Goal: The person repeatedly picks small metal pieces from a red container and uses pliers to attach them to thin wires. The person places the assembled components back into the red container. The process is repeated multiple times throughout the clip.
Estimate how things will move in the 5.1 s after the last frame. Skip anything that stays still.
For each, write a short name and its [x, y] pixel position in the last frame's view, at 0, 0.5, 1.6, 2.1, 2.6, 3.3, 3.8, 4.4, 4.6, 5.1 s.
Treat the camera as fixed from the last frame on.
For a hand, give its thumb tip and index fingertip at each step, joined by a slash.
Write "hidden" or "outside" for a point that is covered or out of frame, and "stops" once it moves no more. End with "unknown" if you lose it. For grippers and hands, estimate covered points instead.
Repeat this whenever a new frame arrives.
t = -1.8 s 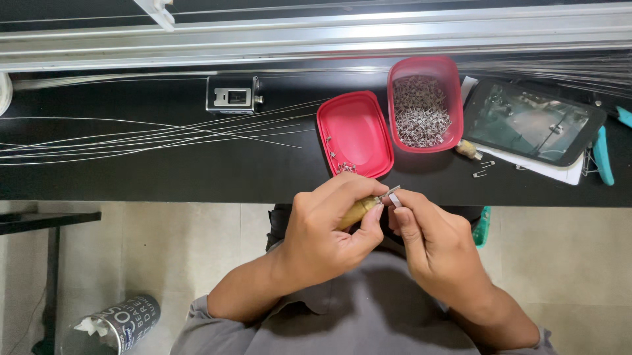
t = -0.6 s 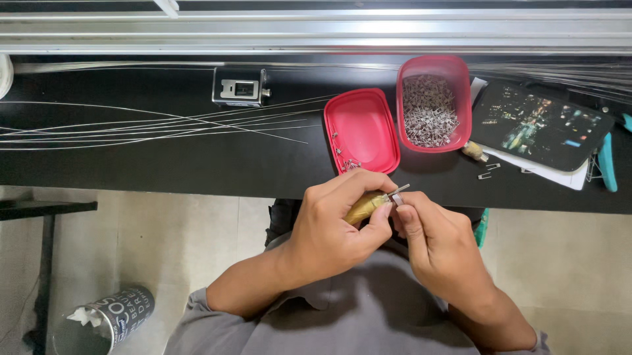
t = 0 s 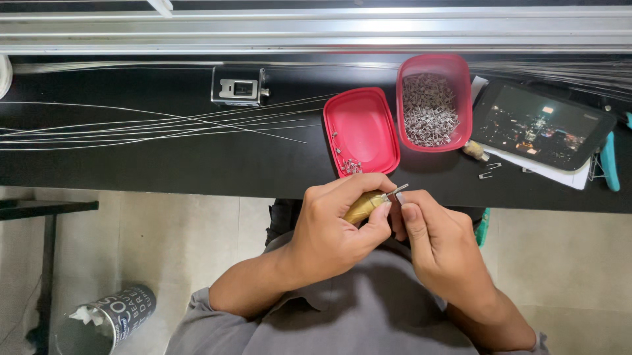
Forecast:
wooden-handled metal rod tool: [370, 203] [386, 155] [345, 136] [355, 169] [368, 206] [368, 202] [368, 200] [363, 200] [369, 201] [368, 204]
small metal pliers: [401, 200] [437, 197] [405, 201] [444, 177] [455, 185] [444, 176] [406, 199] [395, 198] [398, 196] [401, 200]
small metal wire spring: hidden hidden hidden [399, 176] [415, 189] [407, 192] [394, 186] [387, 190] [392, 190] [396, 192]
left hand: [382, 205]/[390, 192] [394, 161]/[419, 134] [357, 140]/[360, 133] [386, 178]/[381, 152] [393, 209]/[403, 188] [382, 202]/[403, 193] [380, 197]/[386, 184] [378, 199]/[387, 188] [382, 202]/[387, 186] [382, 206]/[391, 190]
right hand: [410, 208]/[394, 214] [451, 201]/[423, 205] [412, 210]/[394, 214] [409, 185]/[407, 175] [424, 189]/[424, 186] [407, 194]/[411, 183] [411, 207]/[392, 195] [401, 209]/[389, 201] [407, 206]/[394, 205] [409, 209]/[394, 209]

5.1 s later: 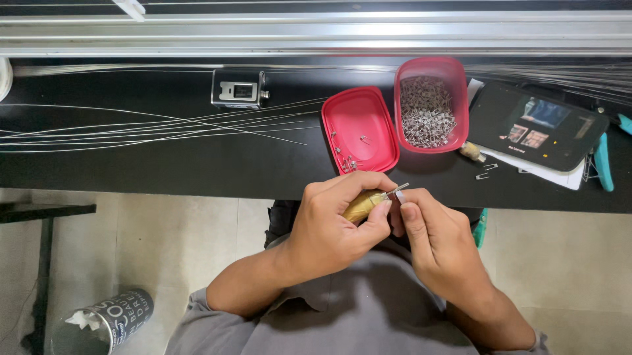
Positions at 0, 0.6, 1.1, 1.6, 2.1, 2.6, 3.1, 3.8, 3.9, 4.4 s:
wooden-handled metal rod tool: [369, 203] [366, 214] [386, 161] [361, 139] [371, 188] [380, 216] [370, 209] [375, 203] [375, 202] [370, 209]
small metal pliers: [401, 199] [440, 198] [470, 196] [455, 200] [425, 221] [476, 193] [434, 193] [407, 201] [406, 201] [395, 205]
small metal wire spring: [396, 191] [401, 215] [423, 152] hidden hidden hidden hidden hidden hidden hidden
small metal wire spring: hidden hidden hidden hidden hidden [432, 197] [404, 197] [402, 192] [401, 191] [391, 198]
left hand: [383, 205]/[391, 189] [385, 215]/[396, 209] [396, 168]/[413, 154] [356, 144]/[349, 143] [393, 201]/[396, 200] [409, 216]/[424, 196] [390, 207]/[402, 190] [381, 207]/[394, 190] [386, 210]/[398, 190] [378, 207]/[385, 192]
right hand: [409, 208]/[394, 209] [443, 214]/[422, 208] [458, 207]/[443, 203] [447, 210]/[436, 210] [400, 199]/[398, 193] [438, 198]/[440, 194] [418, 210]/[422, 166] [415, 211]/[398, 209] [415, 212]/[395, 213] [404, 219]/[393, 211]

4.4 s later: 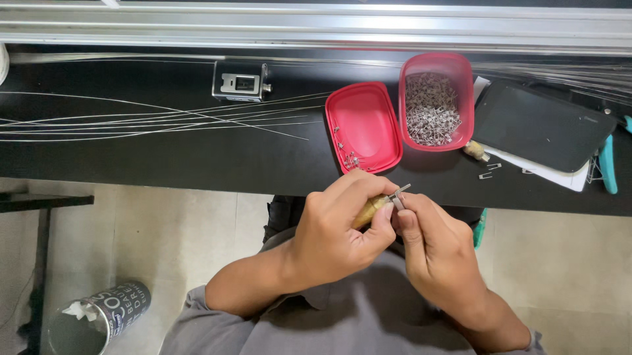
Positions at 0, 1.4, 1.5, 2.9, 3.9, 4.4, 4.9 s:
wooden-handled metal rod tool: [374, 207] [364, 204] [365, 204] [353, 162] [351, 145] [342, 134] [336, 138]
small metal pliers: [399, 203] [422, 200] [430, 199] [419, 211] [411, 214] [408, 214] [406, 214]
left hand: [382, 204]/[390, 189] [382, 201]/[391, 188] [383, 202]/[392, 193] [342, 165]/[336, 169] [358, 153]/[352, 149] [355, 141]/[361, 128] [362, 146]/[355, 126]
right hand: [408, 217]/[396, 209] [427, 211]/[407, 219] [433, 208]/[414, 213] [409, 222]/[405, 220] [398, 224]/[398, 223] [394, 224]/[396, 223] [391, 224]/[393, 222]

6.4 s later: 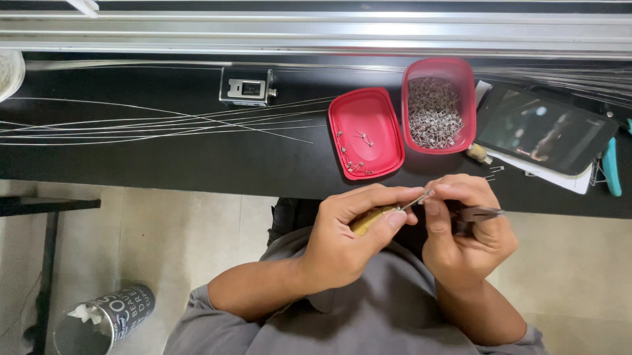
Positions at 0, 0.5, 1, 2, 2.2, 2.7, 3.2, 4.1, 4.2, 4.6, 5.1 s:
wooden-handled metal rod tool: [379, 216] [375, 212] [368, 207] [375, 206] [376, 206] [380, 208] [378, 207] [355, 134] [362, 141] [373, 139] [377, 198]
small metal pliers: [476, 214] [461, 204] [414, 202] [408, 203] [404, 203] [409, 206] [411, 205] [415, 217] [412, 220] [414, 218] [452, 192]
small metal wire spring: [427, 193] [416, 192] [398, 194] [401, 193] [399, 194] [404, 201] [405, 198] hidden hidden hidden hidden
left hand: [402, 215]/[418, 195] [399, 208]/[416, 187] [385, 201]/[398, 188] [387, 203]/[394, 188] [389, 203]/[395, 188] [395, 209]/[401, 196] [393, 211]/[402, 194] [359, 141]/[354, 133] [362, 141]/[358, 137] [363, 137]/[352, 147] [405, 194]/[404, 187]
right hand: [437, 196]/[442, 191] [422, 199]/[425, 195] [419, 213]/[406, 195] [415, 215]/[400, 203] [412, 215]/[401, 208] [418, 216]/[408, 223] [418, 215]/[404, 216] [410, 230]/[405, 233] [407, 230]/[402, 232] [405, 229]/[404, 232] [417, 198]/[417, 186]

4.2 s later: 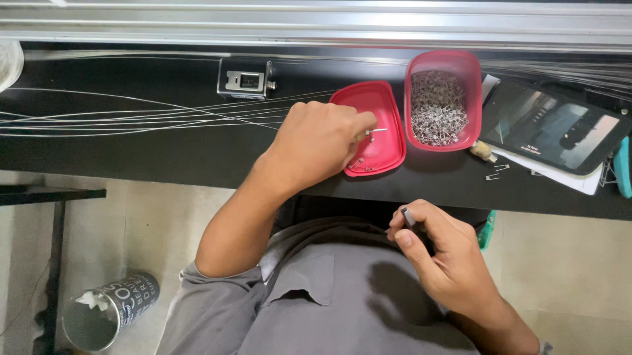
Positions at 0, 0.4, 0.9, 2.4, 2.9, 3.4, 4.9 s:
wooden-handled metal rod tool: [360, 135] [372, 133] [372, 195] [363, 209] [366, 200] [363, 206] [383, 161]
small metal pliers: [409, 218] [411, 216] [450, 190] [412, 205] [402, 201] [394, 204] [419, 203]
small metal wire spring: hidden hidden [410, 187] [392, 198] [393, 188] [386, 193] [420, 152]
left hand: [361, 135]/[357, 131] [361, 131]/[351, 141] [401, 191]/[400, 184] [378, 207]/[389, 192] [374, 195]/[387, 190] [372, 201]/[380, 187] [390, 171]/[409, 159]
right hand: [403, 228]/[399, 230] [401, 227]/[400, 229] [414, 195]/[415, 183] [413, 217]/[402, 200] [407, 211]/[389, 209] [399, 216]/[388, 204] [426, 212]/[406, 220]

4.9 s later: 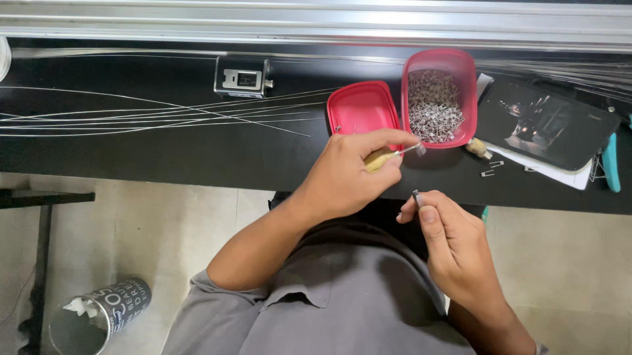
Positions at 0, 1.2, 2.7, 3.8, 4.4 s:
wooden-handled metal rod tool: [384, 159] [359, 132] [370, 204] stops
small metal pliers: [420, 200] [399, 207] [447, 189] [400, 197] [397, 201]
small metal wire spring: hidden hidden [412, 192] [394, 190] [390, 194]
left hand: [392, 168]/[410, 156] [353, 134]/[345, 140] [391, 204]/[404, 191] [377, 198]/[389, 186] [380, 200]/[390, 184]
right hand: [428, 208]/[407, 217] [402, 216]/[390, 219] [419, 189]/[414, 187] [407, 208]/[393, 201] [406, 214]/[390, 211]

